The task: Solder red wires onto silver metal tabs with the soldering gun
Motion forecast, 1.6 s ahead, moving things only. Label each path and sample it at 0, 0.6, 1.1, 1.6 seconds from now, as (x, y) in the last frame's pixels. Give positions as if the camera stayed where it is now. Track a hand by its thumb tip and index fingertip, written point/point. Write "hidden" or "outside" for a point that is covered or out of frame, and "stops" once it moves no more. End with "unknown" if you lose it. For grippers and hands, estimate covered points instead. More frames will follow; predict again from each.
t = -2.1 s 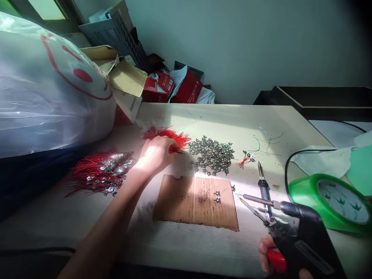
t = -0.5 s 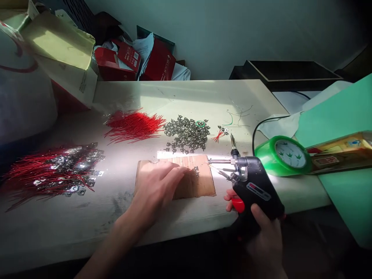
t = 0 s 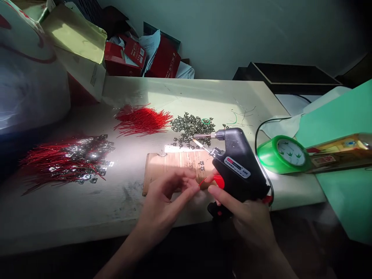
black soldering gun with red trigger: (239, 166) (232, 162) (249, 172) (250, 178)
thin red wire: (199, 184) (197, 187) (184, 172) (199, 178)
left hand: (199, 188)/(198, 180) (202, 191)/(204, 191) (182, 176)/(182, 180) (196, 180)/(195, 185)
right hand: (212, 184)/(213, 179) (206, 180)/(207, 183) (227, 182)/(224, 185) (226, 191)/(224, 191)

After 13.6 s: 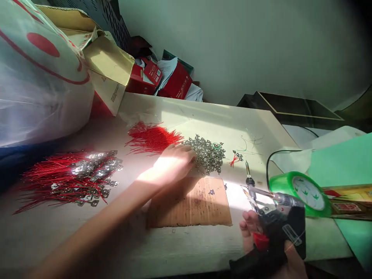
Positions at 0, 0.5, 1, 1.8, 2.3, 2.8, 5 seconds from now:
left hand: (191, 161)/(191, 162) (196, 158)/(196, 161) (205, 160)/(201, 165) (214, 216)/(216, 214) (212, 204)/(214, 203) (217, 214)/(219, 206) (167, 140)/(164, 148)

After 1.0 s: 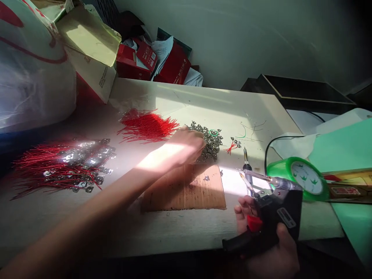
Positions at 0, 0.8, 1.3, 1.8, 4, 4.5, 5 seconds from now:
left hand: (199, 146)/(195, 152) (206, 200)/(208, 198) (204, 189)/(207, 188) (209, 198)/(211, 191) (159, 127)/(157, 135) (142, 133)/(142, 138) (160, 182)/(159, 184)

